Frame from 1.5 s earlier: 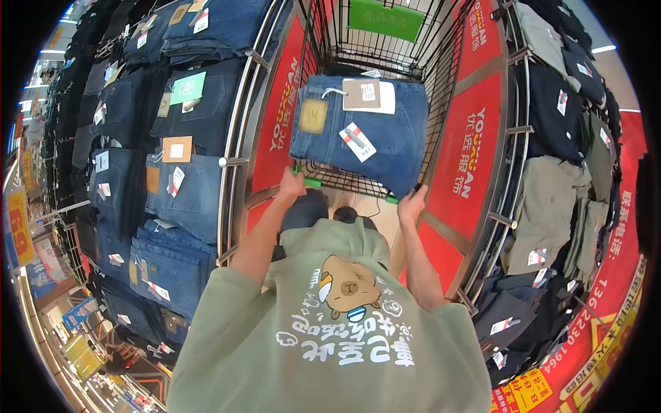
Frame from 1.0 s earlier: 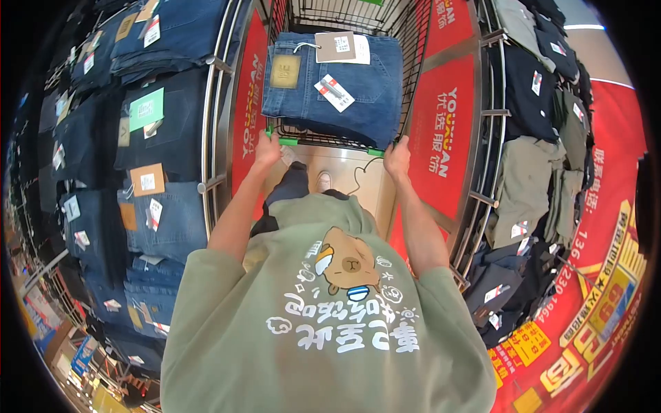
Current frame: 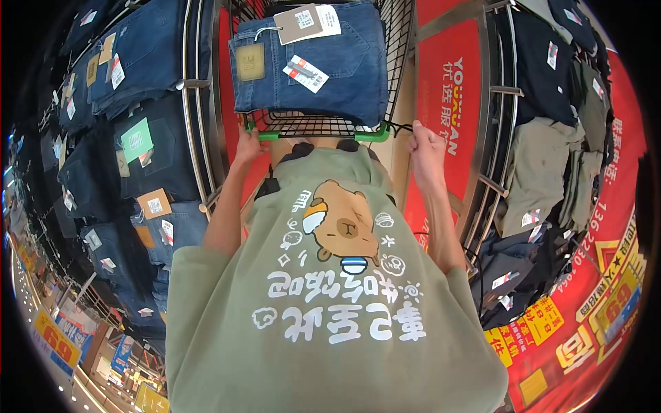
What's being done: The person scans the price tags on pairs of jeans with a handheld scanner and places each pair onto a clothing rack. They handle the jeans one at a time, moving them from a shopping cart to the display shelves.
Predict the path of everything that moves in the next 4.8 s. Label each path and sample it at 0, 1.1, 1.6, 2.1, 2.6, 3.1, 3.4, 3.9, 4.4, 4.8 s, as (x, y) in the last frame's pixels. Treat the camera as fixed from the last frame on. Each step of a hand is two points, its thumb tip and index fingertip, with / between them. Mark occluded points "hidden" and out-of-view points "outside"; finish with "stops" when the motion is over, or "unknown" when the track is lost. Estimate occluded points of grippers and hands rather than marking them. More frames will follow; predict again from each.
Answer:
wire shopping cart with green trim: (318, 31) (333, 17) (335, 26) (316, 29) (296, 28) (296, 39) (294, 42) (310, 47) (274, 58) (235, 54)
black handheld barcode scanner: hidden (376, 131) hidden hidden hidden (350, 146) (352, 146) (354, 151) (348, 158) (366, 193)
left hand: (255, 130)/(245, 123) (339, 128)/(363, 107) (362, 143)/(376, 131) (345, 145)/(352, 134) (357, 156)/(360, 152) (344, 138)/(349, 142) (357, 136)/(356, 141) (354, 143)/(355, 149) (340, 164)/(339, 170) (351, 234)/(347, 226)
right hand: (414, 123)/(418, 148) (416, 169)/(413, 194) (394, 185)/(394, 200) (378, 211)/(384, 224) (388, 224)/(403, 233) (354, 238)/(363, 235) (364, 247)/(370, 242) (368, 109)/(388, 90) (379, 103)/(377, 126) (417, 136)/(428, 136)

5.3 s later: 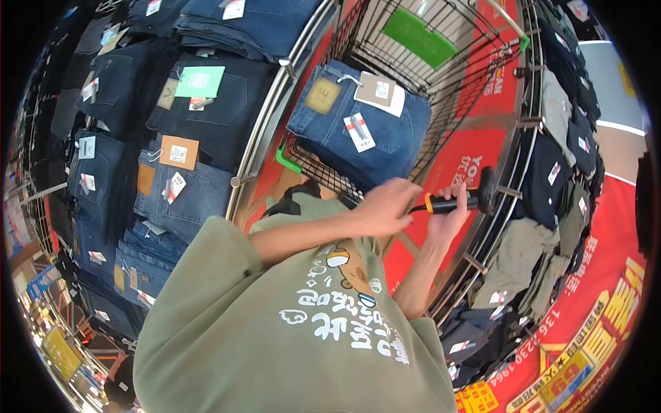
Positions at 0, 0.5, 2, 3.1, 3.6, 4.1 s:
black handheld barcode scanner: (465, 199) (430, 119) (411, 122) (417, 163) (394, 135) (394, 135)
folded blue jeans with round pocket emblem: (359, 122) (359, 125) (359, 116) (345, 115) (292, 161) (234, 266)
left hand: (409, 214)/(419, 186) (353, 138)/(337, 145) (361, 119)/(352, 113) (311, 119)/(321, 100) (239, 210)/(252, 161) (227, 319)/(215, 287)
right hand: (465, 186)/(466, 179) (415, 130)/(426, 128) (399, 136)/(416, 129) (392, 182)/(411, 162) (335, 123)/(337, 125) (247, 279)/(232, 256)

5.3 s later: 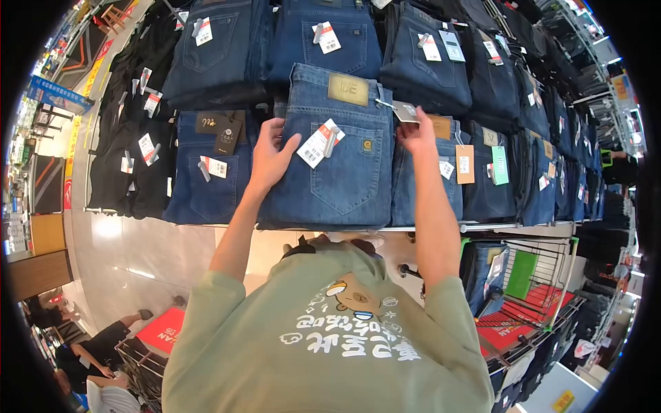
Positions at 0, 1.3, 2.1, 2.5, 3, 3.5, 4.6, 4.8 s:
black handheld barcode scanner: (490, 307) (490, 307) (493, 299) (492, 298) (490, 296) (502, 319) (488, 297) (488, 297)
folded blue jeans with round pocket emblem: (333, 153) (384, 165) stops
folded blue jeans with triangle pocket emblem: (490, 274) (490, 274) (480, 277) (476, 275) (485, 274) (521, 264) (486, 253) (493, 249)
left hand: (301, 138)/(288, 123) (443, 214)/(455, 207) (493, 277)/(482, 273) (476, 274)/(468, 271) (493, 283)/(487, 276) (535, 258)/(529, 263) (521, 258)/(514, 241) (489, 260)/(483, 232)
right hand: (419, 107)/(412, 110) (485, 307)/(487, 309) (486, 301)/(491, 304) (486, 301)/(491, 303) (487, 298)/(492, 301) (507, 322)/(505, 318) (501, 268)/(494, 255) (510, 275)/(511, 249)

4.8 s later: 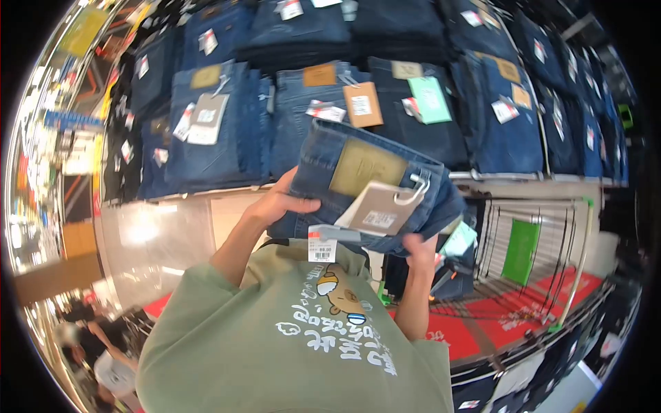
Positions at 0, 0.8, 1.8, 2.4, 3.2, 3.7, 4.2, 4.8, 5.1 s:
black handheld barcode scanner: (451, 273) (451, 273) (451, 273) (451, 274) (447, 273) (446, 274) (450, 274) (485, 332) (505, 328)
folded blue jeans with triangle pocket emblem: (370, 194) (180, 123) (225, 108) stops
folded charcoal jeans with mint green tag: (449, 258) (449, 258) (449, 258) (449, 258) (446, 250) (446, 250) (436, 250) (481, 230) (474, 237)
left hand: (314, 200)/(321, 166) (176, 104)/(176, 99) (357, 281)/(362, 279) (436, 240)/(425, 236) (444, 259)/(448, 241) (446, 250)/(437, 234) (438, 246)/(430, 239) (502, 213)/(498, 232) (506, 228)/(498, 241)
right hand: (402, 234)/(418, 197) (213, 111)/(237, 91) (385, 275)/(391, 274) (433, 279)/(451, 285) (433, 274)/(451, 282) (431, 274)/(449, 281) (433, 273)/(452, 281) (470, 312)/(471, 316) (490, 314)/(490, 316)

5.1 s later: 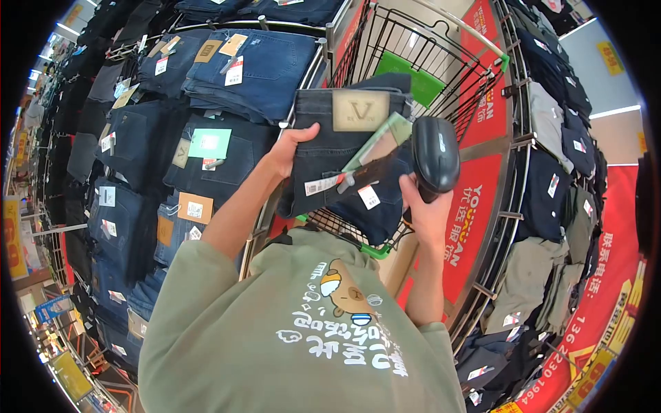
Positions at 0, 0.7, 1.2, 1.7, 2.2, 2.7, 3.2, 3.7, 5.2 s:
black handheld barcode scanner: (434, 160) (397, 181) (331, 222) (382, 180) (367, 188) (367, 188) (367, 188) (367, 188) (390, 175)
folded charcoal jeans with mint green tag: (346, 145) (339, 156) (340, 140) (330, 146) (338, 169) (270, 227) (219, 211) (220, 165) (216, 164)
left hand: (316, 124)/(339, 131) (302, 130)/(326, 133) (299, 124)/(328, 125) (276, 132)/(312, 129) (279, 156)/(309, 154) (231, 234)/(222, 224) (184, 232)/(182, 222) (187, 178)/(185, 185) (348, 183)/(341, 189)
right hand: (402, 178)/(410, 176) (376, 200)/(379, 183) (320, 254)/(326, 238) (372, 192)/(391, 176) (406, 159)/(386, 154) (293, 210)/(292, 189) (222, 193)/(225, 172) (235, 136)/(233, 121) (382, 194)/(395, 178)

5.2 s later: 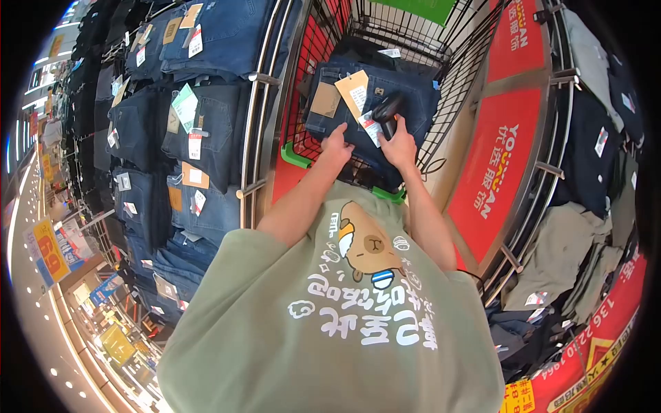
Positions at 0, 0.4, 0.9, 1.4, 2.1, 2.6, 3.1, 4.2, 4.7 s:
black handheld barcode scanner: (386, 113) (405, 94) (408, 88) (400, 88) (412, 65) (376, 96) (393, 81) hidden (299, 90)
folded navy jeans with yellow tag: (370, 112) (378, 89) (385, 84) (385, 84) (349, 61) (344, 55) (332, 46) (299, 111) (264, 151)
left hand: (345, 124)/(342, 131) (372, 95)/(359, 96) (361, 104)/(358, 110) (376, 94)/(365, 101) (306, 50)/(324, 50) (293, 42)/(322, 43) (278, 37)/(305, 36) (233, 131)/(235, 105) (227, 192)/(245, 179)
right hand: (380, 135)/(397, 115) (393, 110)/(413, 97) (395, 105)/(416, 91) (386, 105)/(405, 95) (394, 95)/(402, 96) (374, 133)/(376, 128) (381, 105)/(403, 87) (305, 113)/(321, 84) (246, 127)/(244, 106)

